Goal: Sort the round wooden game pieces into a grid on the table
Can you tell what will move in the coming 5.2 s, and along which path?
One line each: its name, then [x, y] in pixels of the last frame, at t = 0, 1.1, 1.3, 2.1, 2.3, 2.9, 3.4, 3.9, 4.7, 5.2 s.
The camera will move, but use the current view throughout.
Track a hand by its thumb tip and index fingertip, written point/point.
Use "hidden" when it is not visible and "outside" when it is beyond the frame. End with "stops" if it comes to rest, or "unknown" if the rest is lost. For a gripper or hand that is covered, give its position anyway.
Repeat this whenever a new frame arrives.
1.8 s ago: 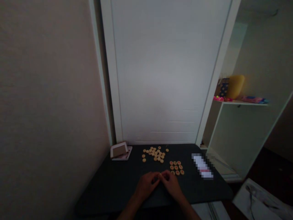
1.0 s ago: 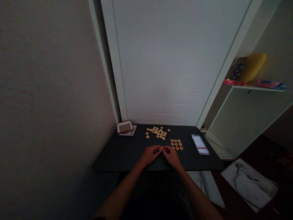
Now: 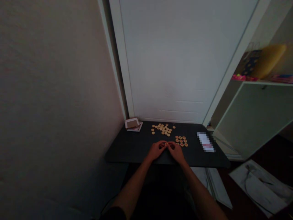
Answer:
round wooden game piece: [166, 144] [166, 145] [167, 145] [166, 145] [166, 145] [167, 144] [168, 143] [171, 139] [172, 136] [173, 136]
left hand: [167, 146]/[167, 143] [167, 147]/[167, 143] [167, 148]/[167, 144] [167, 146]/[167, 144] [166, 147]/[167, 143] [164, 146]/[166, 143] [163, 146]/[166, 144] [163, 146]/[165, 144] [163, 146]/[166, 145] [162, 143]/[164, 141]

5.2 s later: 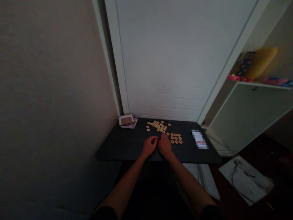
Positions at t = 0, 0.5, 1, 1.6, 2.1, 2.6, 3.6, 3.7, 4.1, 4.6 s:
round wooden game piece: [163, 133] hidden hidden hidden [158, 140] stops

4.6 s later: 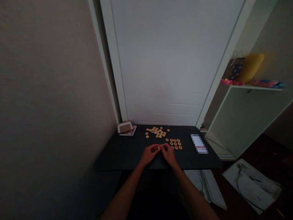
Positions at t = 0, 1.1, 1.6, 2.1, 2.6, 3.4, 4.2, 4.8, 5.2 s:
round wooden game piece: [159, 147] [159, 146] [159, 148] [158, 147] [161, 148] [164, 146] [167, 144] stops
right hand: [161, 146]/[160, 148] [160, 146]/[160, 146] [161, 147]/[160, 148] [161, 149]/[159, 145] [166, 156]/[160, 148] [163, 155]/[162, 147] stops

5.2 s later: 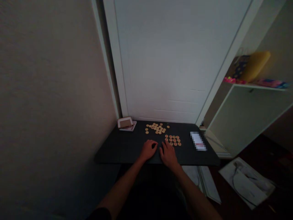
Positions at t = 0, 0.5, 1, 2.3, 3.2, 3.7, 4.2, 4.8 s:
left hand: [157, 146]/[158, 145] [151, 134]/[153, 128] [154, 134]/[155, 131] [158, 145]/[159, 144] [159, 146]/[159, 143] stops

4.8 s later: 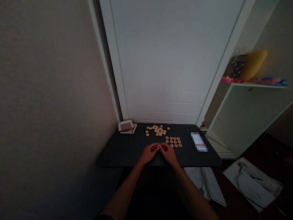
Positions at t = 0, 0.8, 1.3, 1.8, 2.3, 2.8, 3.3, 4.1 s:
right hand: [160, 146]/[159, 145] [161, 146]/[159, 146] [160, 147]/[159, 146] [161, 146]/[160, 146] [162, 147]/[159, 146] [160, 147]/[160, 146] [161, 147]/[159, 146] [178, 142]/[175, 140]

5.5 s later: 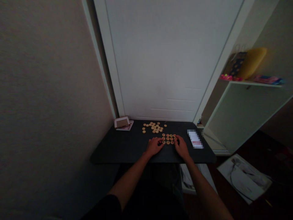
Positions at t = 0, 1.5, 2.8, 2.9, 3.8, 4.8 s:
round wooden game piece: [144, 132] hidden [152, 144] stops
left hand: [164, 145]/[164, 141] [146, 142]/[145, 140] [152, 143]/[154, 142] [152, 144]/[154, 142] [151, 143]/[151, 143] [152, 144]/[153, 141]
right hand: [176, 140]/[175, 136] [162, 145]/[159, 142] [154, 144]/[153, 142] [155, 144]/[153, 142] [151, 146]/[151, 142] [153, 145]/[153, 141]

